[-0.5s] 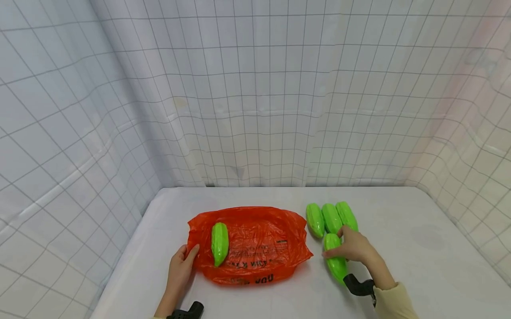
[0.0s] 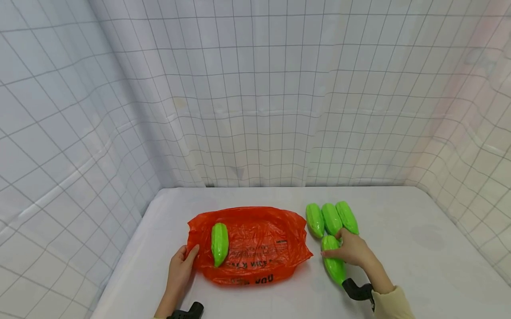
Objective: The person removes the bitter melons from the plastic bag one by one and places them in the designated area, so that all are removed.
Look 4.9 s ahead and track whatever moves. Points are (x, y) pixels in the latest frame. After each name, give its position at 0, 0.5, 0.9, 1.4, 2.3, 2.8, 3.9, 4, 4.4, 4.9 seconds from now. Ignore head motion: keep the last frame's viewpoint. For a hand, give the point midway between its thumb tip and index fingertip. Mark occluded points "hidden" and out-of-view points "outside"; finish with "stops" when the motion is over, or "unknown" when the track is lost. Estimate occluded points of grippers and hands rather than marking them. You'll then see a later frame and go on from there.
right hand: (321, 248) (322, 247) (322, 246) (322, 245) (323, 241) (325, 229) (290, 204) (286, 203) (273, 202) (256, 204)

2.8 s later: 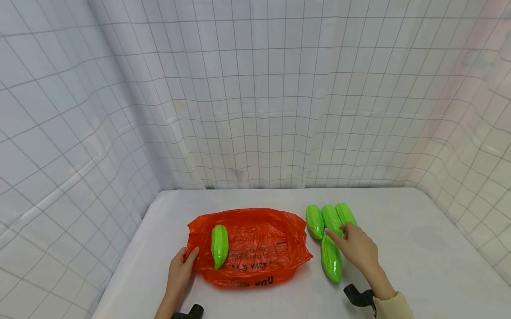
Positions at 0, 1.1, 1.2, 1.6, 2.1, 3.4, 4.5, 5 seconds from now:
right hand: (325, 230) (289, 205) (286, 204) (272, 204) (255, 206) (225, 223) (221, 228) (220, 229)

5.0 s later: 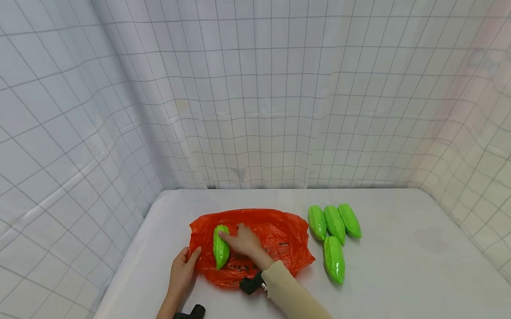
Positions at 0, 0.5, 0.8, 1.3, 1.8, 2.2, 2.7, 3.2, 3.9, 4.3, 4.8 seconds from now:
green bitter melon: (221, 246) (221, 246) (220, 246) (220, 246) (220, 246) (221, 246) (222, 245) (224, 243) (232, 238) (236, 235) (242, 232)
right hand: (222, 230) (219, 230) (215, 233) (213, 235) (212, 236) (213, 238) (215, 236) (217, 234) (225, 228) (230, 226) (236, 222)

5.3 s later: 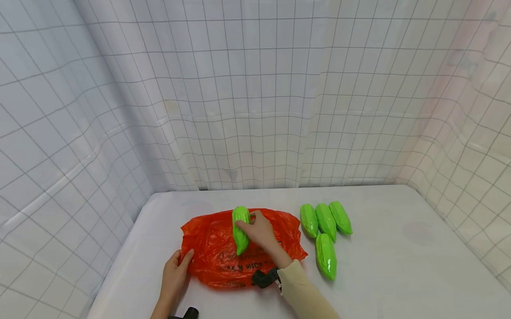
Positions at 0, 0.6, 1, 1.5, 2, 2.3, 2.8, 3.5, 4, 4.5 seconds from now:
green bitter melon: (241, 229) (248, 225) (254, 224) (264, 222) (273, 220) (283, 220) (302, 220) (318, 225) (332, 231) (342, 242)
right hand: (234, 219) (241, 214) (247, 212) (257, 211) (266, 208) (274, 208) (295, 208) (310, 214) (323, 222) (332, 232)

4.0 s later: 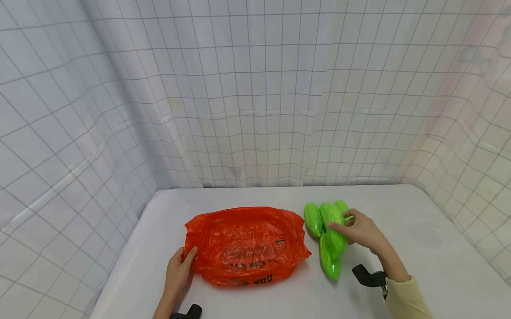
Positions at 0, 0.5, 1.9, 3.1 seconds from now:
green bitter melon: (336, 231) (347, 242) (350, 257) (349, 256)
right hand: (327, 222) (337, 232) (341, 246) (339, 244)

